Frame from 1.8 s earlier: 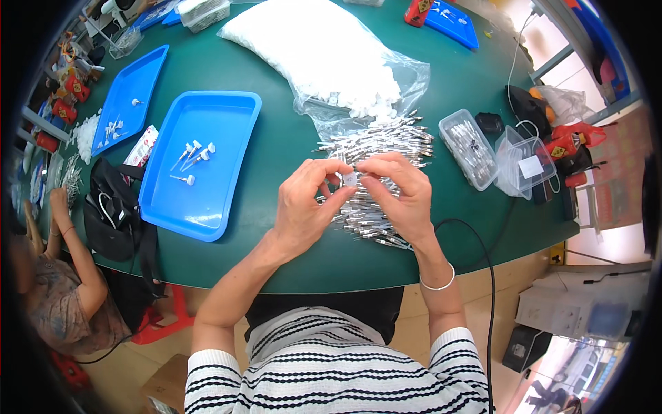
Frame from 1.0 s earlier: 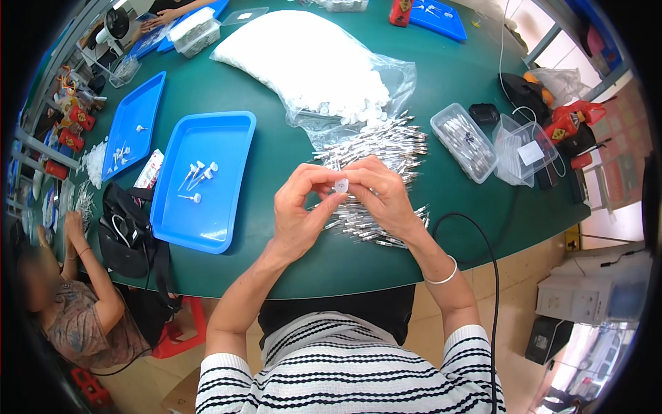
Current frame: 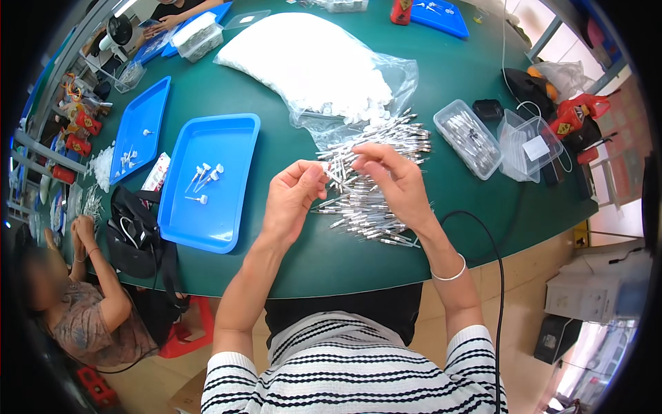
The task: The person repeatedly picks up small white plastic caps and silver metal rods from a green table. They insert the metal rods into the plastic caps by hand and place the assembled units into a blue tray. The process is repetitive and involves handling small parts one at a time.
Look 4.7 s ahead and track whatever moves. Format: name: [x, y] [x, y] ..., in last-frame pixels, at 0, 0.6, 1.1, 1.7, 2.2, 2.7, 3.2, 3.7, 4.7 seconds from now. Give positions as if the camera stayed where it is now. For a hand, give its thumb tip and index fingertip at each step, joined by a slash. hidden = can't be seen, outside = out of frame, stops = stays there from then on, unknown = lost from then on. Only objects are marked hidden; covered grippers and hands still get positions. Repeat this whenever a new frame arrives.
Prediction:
white plastic cap: [323, 167] [336, 172] stops
silver metal rod: [333, 177] [350, 177] [353, 176] [358, 173] stops
left hand: [318, 167]/[326, 169] [333, 177]/[338, 163] [330, 177]/[337, 172] stops
right hand: [355, 180]/[351, 155] [347, 183]/[349, 171] stops

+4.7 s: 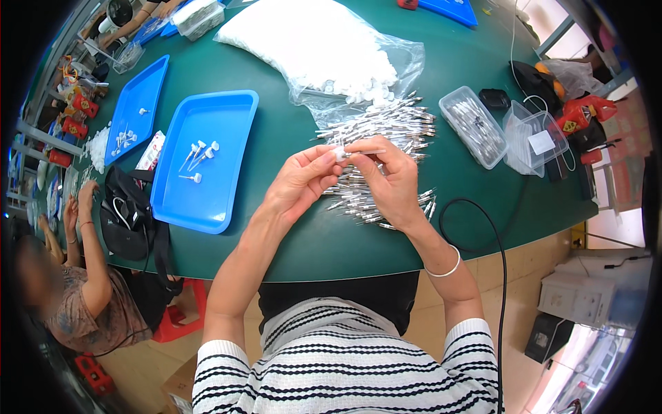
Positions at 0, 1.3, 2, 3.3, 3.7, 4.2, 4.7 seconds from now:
white plastic cap: [339, 154] [339, 160] [346, 166] [351, 176] [355, 188] [352, 184] [339, 167]
silver metal rod: [364, 152] [347, 159] hidden hidden hidden [344, 173] [337, 157]
left hand: [330, 153]/[339, 149] [330, 158]/[333, 149] [341, 175]/[342, 162] [329, 184]/[336, 173] [332, 192]/[339, 187] [338, 173]/[350, 156] [340, 177]/[335, 160]
right hand: [354, 157]/[351, 150] [352, 163]/[347, 155] [351, 168]/[344, 177] [353, 174]/[354, 186] [352, 186]/[355, 198] [357, 179]/[349, 193] [352, 164]/[342, 154]

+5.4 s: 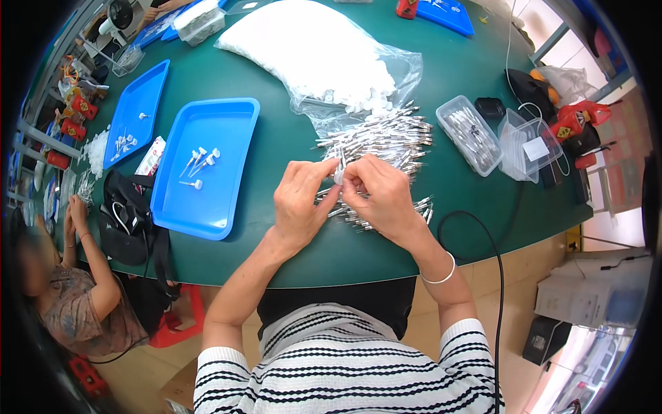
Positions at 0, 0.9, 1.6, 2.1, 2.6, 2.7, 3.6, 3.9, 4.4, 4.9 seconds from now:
white plastic cap: [339, 177] [335, 174] [339, 182] [333, 177] [335, 176] [334, 176] [319, 162] stops
left hand: [334, 185]/[337, 168] [334, 182]/[335, 166] [335, 186]/[337, 172] [332, 189]/[335, 167] [331, 186]/[336, 164] [329, 186]/[334, 163] [319, 172]/[325, 153] [320, 173]/[326, 155] stops
right hand: [349, 182]/[355, 179] [350, 172]/[352, 169] [344, 183]/[353, 181] [356, 167]/[358, 164] [345, 171]/[344, 171] [346, 171]/[344, 169] [343, 176]/[337, 162] [334, 178]/[335, 176] [337, 177]/[343, 179] [338, 177]/[344, 179]

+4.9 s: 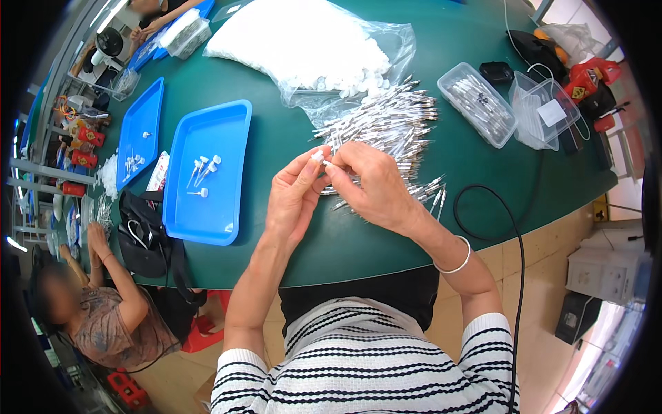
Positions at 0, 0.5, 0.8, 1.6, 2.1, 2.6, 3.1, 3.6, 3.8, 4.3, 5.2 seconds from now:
white plastic cap: [318, 156] [318, 156] [319, 157] [319, 158] [321, 159] [320, 161] [318, 166] [318, 168] [316, 168] [307, 173] [311, 173]
silver metal rod: [327, 162] [329, 162] [329, 162] [329, 163] [329, 163] [330, 164] [329, 167] [329, 168] [327, 168] [316, 173] [321, 174]
left hand: [313, 162]/[325, 148] [313, 161]/[324, 145] [315, 164]/[323, 145] [317, 168]/[326, 147] [319, 170]/[325, 146] [313, 157]/[311, 161] [310, 165]/[306, 165] [312, 168]/[310, 170] [310, 165]/[310, 169] [285, 157]/[287, 154] [308, 182]/[309, 162]

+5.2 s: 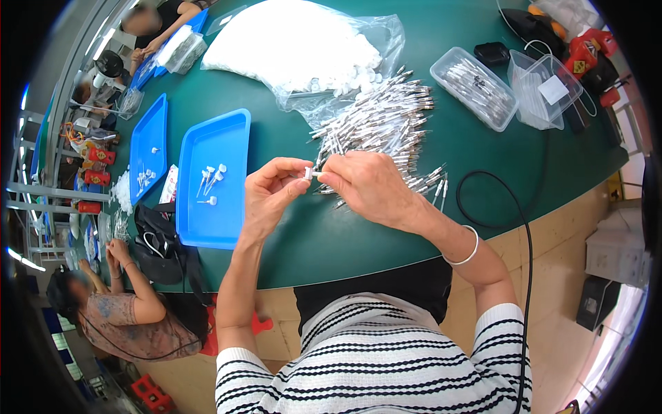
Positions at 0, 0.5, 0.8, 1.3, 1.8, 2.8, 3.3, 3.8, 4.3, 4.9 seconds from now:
white plastic cap: [308, 174] [311, 177] [313, 176] [322, 175] [326, 181] [326, 169] [327, 171] [322, 172] [333, 162] [328, 171]
left hand: [307, 183]/[306, 164] [310, 186]/[309, 171] [313, 184]/[311, 168] [317, 188]/[313, 167] [321, 193]/[319, 177] [312, 178]/[309, 172] [315, 182]/[309, 178] [316, 181]/[304, 185] [302, 183]/[297, 177] [310, 174]/[314, 175]
right hand: [323, 178]/[337, 177] [325, 180]/[339, 183] [325, 177]/[336, 181] [327, 177]/[327, 183] [326, 181]/[326, 187] [332, 173]/[333, 168] [332, 174]/[332, 170] [332, 173]/[327, 176] [336, 170]/[331, 166] [334, 177]/[329, 167]

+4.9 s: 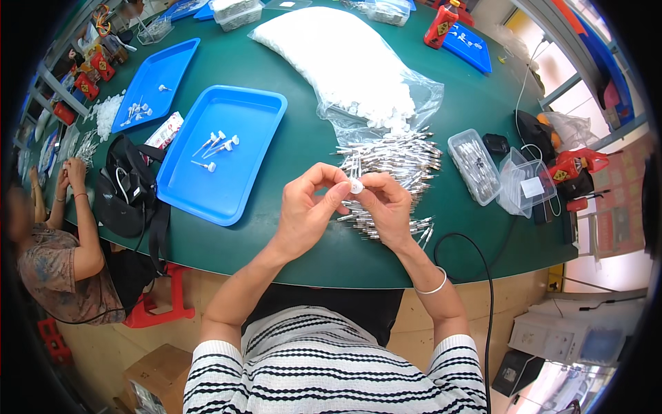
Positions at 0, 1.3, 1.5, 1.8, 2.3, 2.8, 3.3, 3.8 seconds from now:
white plastic cap: [356, 186] [301, 166] [223, 123] [224, 125] stops
silver metal rod: hidden [298, 153] [277, 146] [249, 138] [214, 129] stops
silver metal rod: hidden hidden hidden hidden hidden [429, 150] [425, 147] [403, 161]
left hand: [348, 183]/[347, 185] [298, 164]/[295, 160] [225, 125]/[221, 123] [270, 126]/[270, 118] [345, 139]/[344, 136] [378, 137]/[377, 132] [367, 124]/[362, 123] [344, 161]/[353, 155]
right hand: [357, 193]/[355, 183] [371, 177]/[372, 161] [405, 156]/[403, 143] [417, 154]/[412, 143] [410, 149]/[406, 141] [415, 148]/[408, 141] [421, 145]/[408, 139] [393, 165]/[386, 157]

